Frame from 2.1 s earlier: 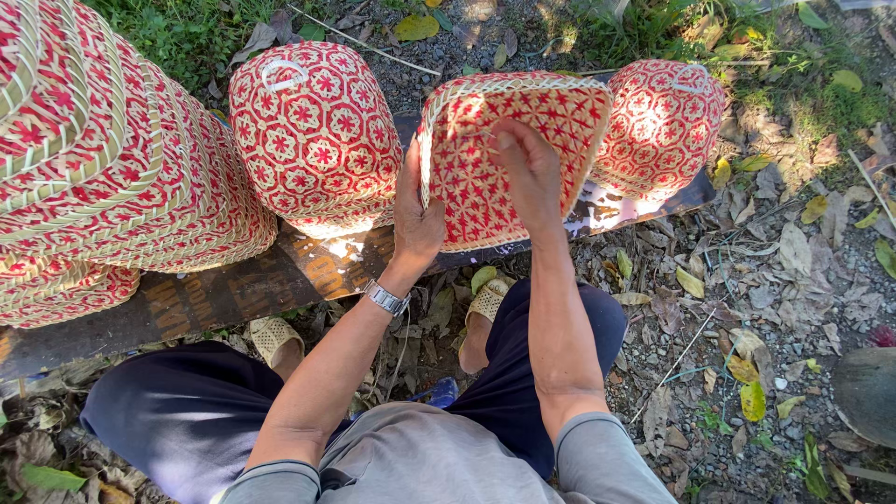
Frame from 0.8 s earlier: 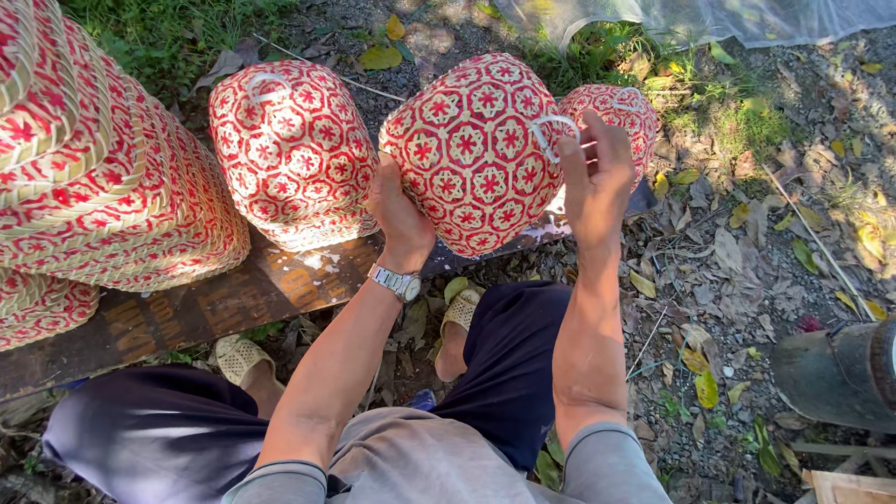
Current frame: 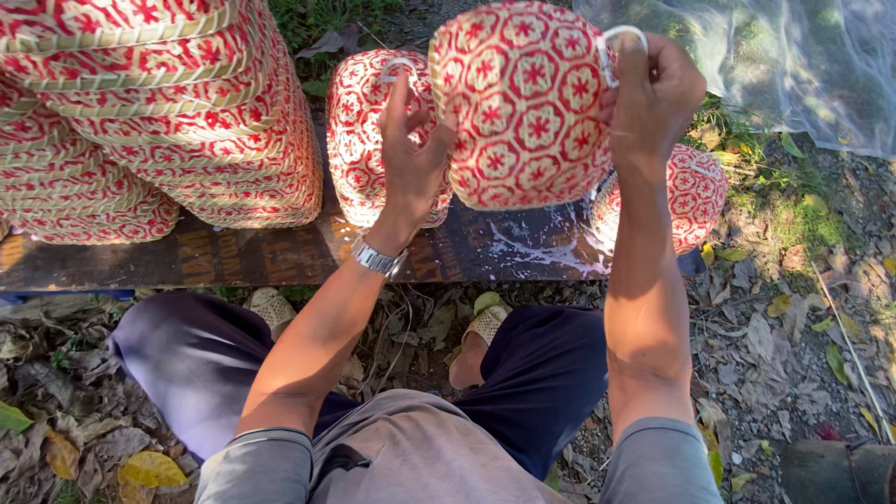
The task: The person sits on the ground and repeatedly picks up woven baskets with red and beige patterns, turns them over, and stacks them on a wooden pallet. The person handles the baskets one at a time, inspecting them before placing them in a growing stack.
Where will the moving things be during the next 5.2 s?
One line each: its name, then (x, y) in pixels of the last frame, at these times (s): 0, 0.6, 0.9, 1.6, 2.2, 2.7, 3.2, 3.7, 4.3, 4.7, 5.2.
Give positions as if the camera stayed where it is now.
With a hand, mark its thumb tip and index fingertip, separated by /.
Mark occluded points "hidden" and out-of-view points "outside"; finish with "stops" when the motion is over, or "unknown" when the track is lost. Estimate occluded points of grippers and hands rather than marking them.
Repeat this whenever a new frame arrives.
red and beige woven basket: (524, 106) (386, 88) (386, 88) (392, 88) (408, 82) stops
red and beige woven basket: hidden hidden hidden hidden hidden hidden hidden (562, 185) (539, 162) (536, 169) (542, 180)
red and beige woven basket: (679, 193) (679, 193) (679, 193) (679, 193) (679, 193) (679, 193) (660, 173) (630, 171) (601, 155) (597, 161) (611, 182)
left hand: (450, 125)/(403, 81) (378, 136)/(326, 92) (367, 143)/(329, 106) (381, 145)/(329, 80) (374, 155)/(311, 100) (385, 264)/(373, 230) (403, 290)/(407, 262) (544, 195)/(547, 194) (558, 189)/(562, 179) (549, 198)/(553, 185) (520, 204)/(529, 196)
right hand: (631, 37)/(620, 54) (408, 12)/(411, 24) (399, 33)/(409, 33) (444, 86)/(469, 58) (490, 130)/(511, 103) (687, 171)/(729, 147) (717, 137)/(712, 153) (725, 136)/(716, 150) (580, 181)/(599, 152) (590, 180)/(606, 153) (650, 197)/(662, 191)

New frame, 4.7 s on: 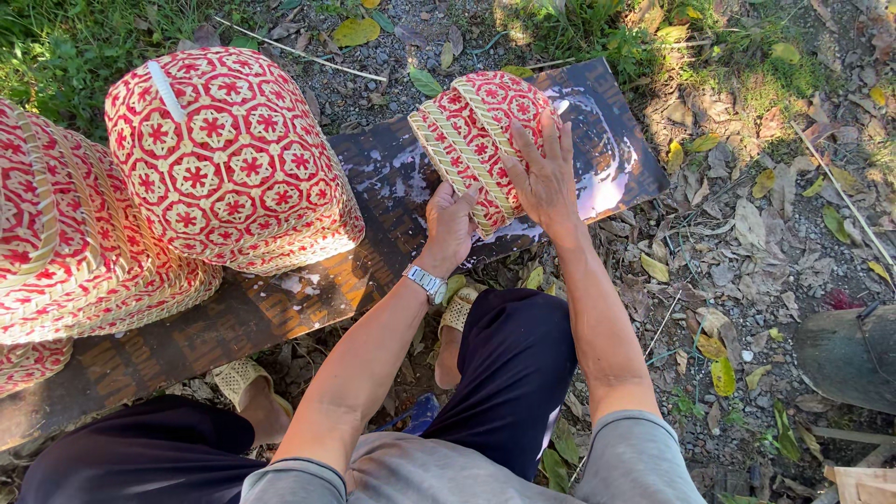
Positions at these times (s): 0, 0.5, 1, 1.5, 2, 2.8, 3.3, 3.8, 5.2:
red and beige woven basket: (448, 161) (454, 176) (446, 178) (432, 197) (441, 180) (481, 177) (476, 175) (500, 157) (507, 158)
red and beige woven basket: (507, 137) (536, 148) (547, 135) (581, 133) (596, 142) (590, 166) stops
left hand: (473, 187)/(474, 170) (439, 210)/(447, 197) (434, 223)/(442, 207) (414, 242)/(424, 228) (387, 223)/(399, 193) (381, 202)/(372, 176) (409, 195)/(380, 156) (399, 185)/(369, 153) (412, 218)/(387, 142)
right hand: (507, 158)/(515, 121) (581, 151)/(595, 135) (578, 151)/(605, 137) (657, 144)/(646, 160) (543, 194)/(532, 168) (575, 150)/(542, 141) (562, 150)/(534, 147) (552, 157)/(550, 165) (476, 186)/(448, 160)

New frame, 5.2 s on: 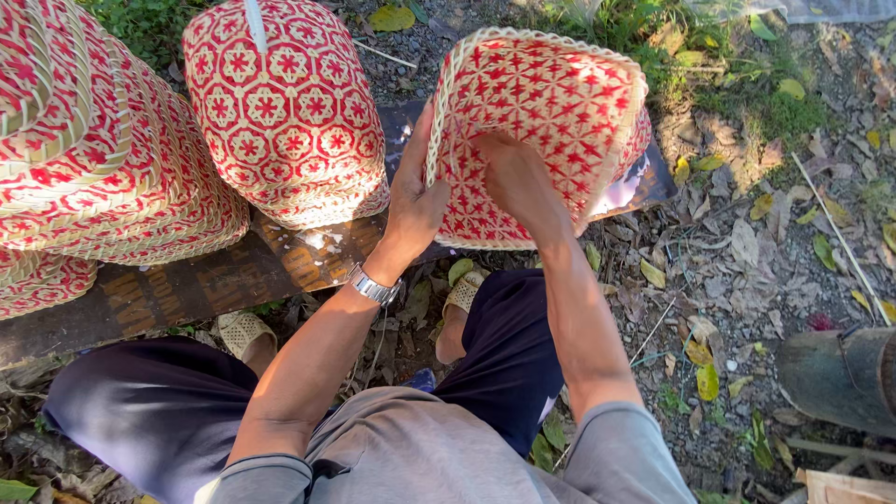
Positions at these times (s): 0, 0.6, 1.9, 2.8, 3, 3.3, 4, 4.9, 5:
red and beige woven basket: (536, 140) (512, 149) (505, 134) (440, 95) (380, 91) (249, 58) (216, 70) (257, 56) (280, 56)
left hand: (438, 187)/(426, 110) (434, 190)/(418, 117) (382, 142)/(415, 120) (387, 151)/(443, 143) (371, 149)/(423, 136) (198, 143)/(195, 105) (260, 153)/(217, 130) (274, 148)/(202, 111) (279, 153)/(201, 118)
right hand: (501, 165)/(478, 137) (514, 156)/(497, 124) (584, 146)/(546, 130) (581, 89)/(581, 72) outside outside outside (355, 48)/(367, 1) (388, 60)/(404, 11)

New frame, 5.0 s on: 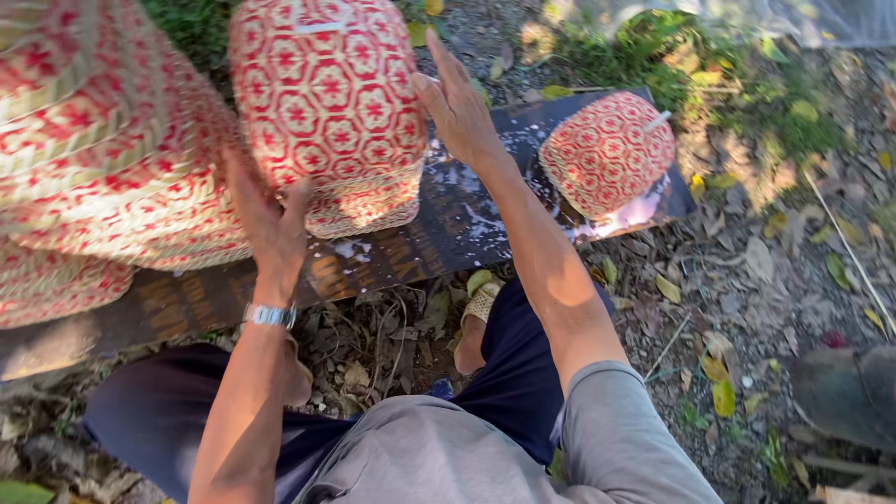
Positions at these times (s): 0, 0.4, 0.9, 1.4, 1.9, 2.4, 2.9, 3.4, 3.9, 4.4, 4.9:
red and beige woven basket: hidden hidden hidden (519, 168) (502, 171) (487, 187) (505, 185) (531, 176) (536, 183) (573, 134) (535, 155)
red and beige woven basket: (608, 154) (602, 151) (600, 134) (593, 159) (578, 148) (647, 142) (641, 158) (701, 202) stops
left hand: (307, 180)/(229, 146) (360, 276)/(340, 251) (437, 273)/(433, 253) (507, 163)/(520, 157) (488, 167)/(500, 161) (434, 182)/(448, 173) (418, 181)/(433, 163) (449, 177)/(427, 136) (491, 193)/(467, 148) (457, 153)/(442, 121) (457, 193)/(447, 125)
right hand: (419, 85)/(434, 34) (628, 112)/(673, 102) (652, 105)/(664, 106) (641, 136)/(640, 136) (555, 153)/(571, 129) (652, 156)/(673, 119) (559, 200)/(558, 181) (628, 167)/(600, 155) (620, 181)/(606, 171) (561, 211)/(596, 187) (547, 233)/(548, 201)

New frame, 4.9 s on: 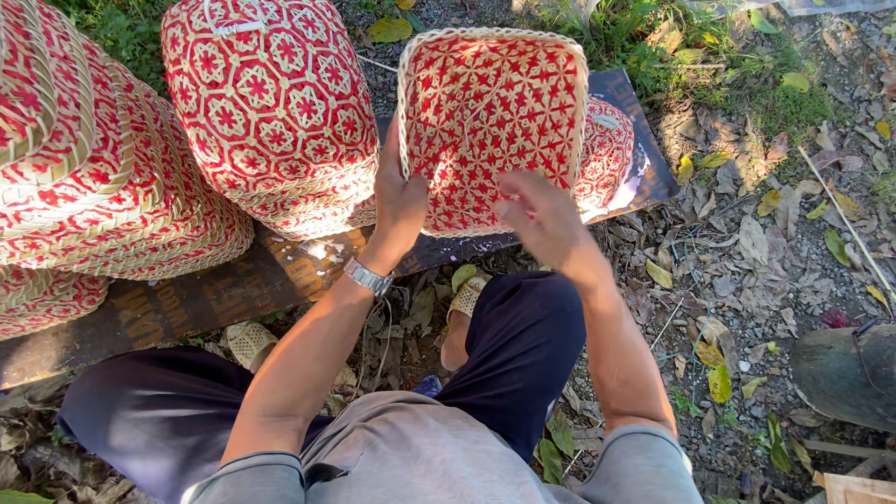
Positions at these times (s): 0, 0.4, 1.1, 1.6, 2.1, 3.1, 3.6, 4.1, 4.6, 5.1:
red and beige woven basket: (491, 133) (511, 147) (505, 150) (495, 149) (505, 146) (509, 143) (493, 110) (521, 122) (483, 151) (449, 71)
left hand: (418, 176)/(402, 109) (436, 176)/(411, 126) (429, 186)/(402, 138) (423, 188)/(395, 136) (413, 200)/(396, 140) (421, 173)/(408, 121) (415, 168)/(420, 145) (405, 155)/(415, 135) (376, 154)/(406, 131) (338, 95)/(299, 40)
right hand: (500, 207)/(501, 176) (492, 148)/(473, 121) (502, 139)/(487, 109) (511, 137)/(499, 108) (492, 153)/(478, 119) (588, 155)/(607, 111) (566, 158)/(548, 136) (619, 105)/(595, 107) (629, 121)/(629, 90) (596, 69)/(547, 44)

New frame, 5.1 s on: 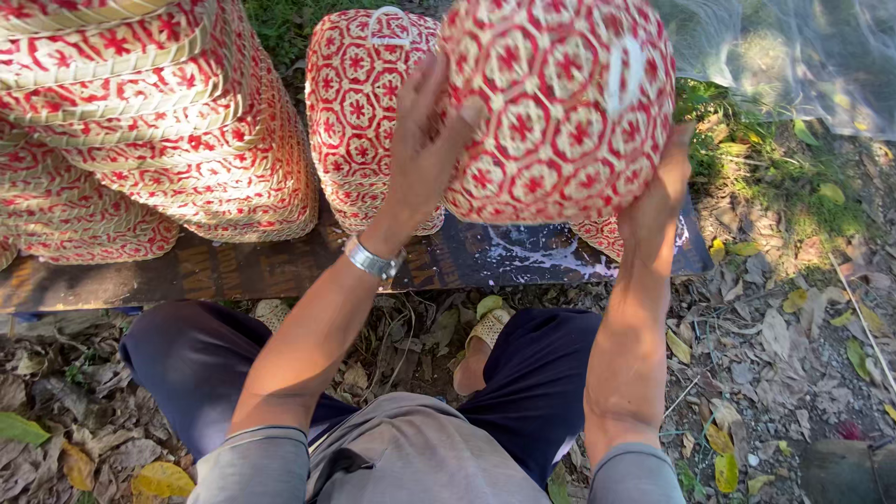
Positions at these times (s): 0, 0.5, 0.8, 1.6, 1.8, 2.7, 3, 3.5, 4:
red and beige woven basket: (554, 106) (393, 61) (387, 73) (378, 87) (376, 91) (377, 87) (373, 84) (369, 73) (369, 73)
red and beige woven basket: (599, 234) (599, 234) (599, 234) (599, 234) (599, 234) (599, 234) (599, 234) (599, 234) (671, 167)
left hand: (463, 105)/(438, 54) (290, 18)/(317, 36) (295, 32)/(311, 23) (297, 94)/(285, 62) (290, 102)/(273, 66) (295, 147)/(283, 119) (299, 146)/(303, 119) (334, 212)/(316, 183) (389, 286)/(390, 270)
right hand: (690, 131)/(643, 102) (486, 17)/(456, 21) (476, 44)/(457, 38) (473, 87)/(458, 61) (472, 99)/(463, 69) (474, 145)/(474, 135) (447, 111)/(468, 64) (569, 180)/(584, 177) (645, 196)/(655, 186)

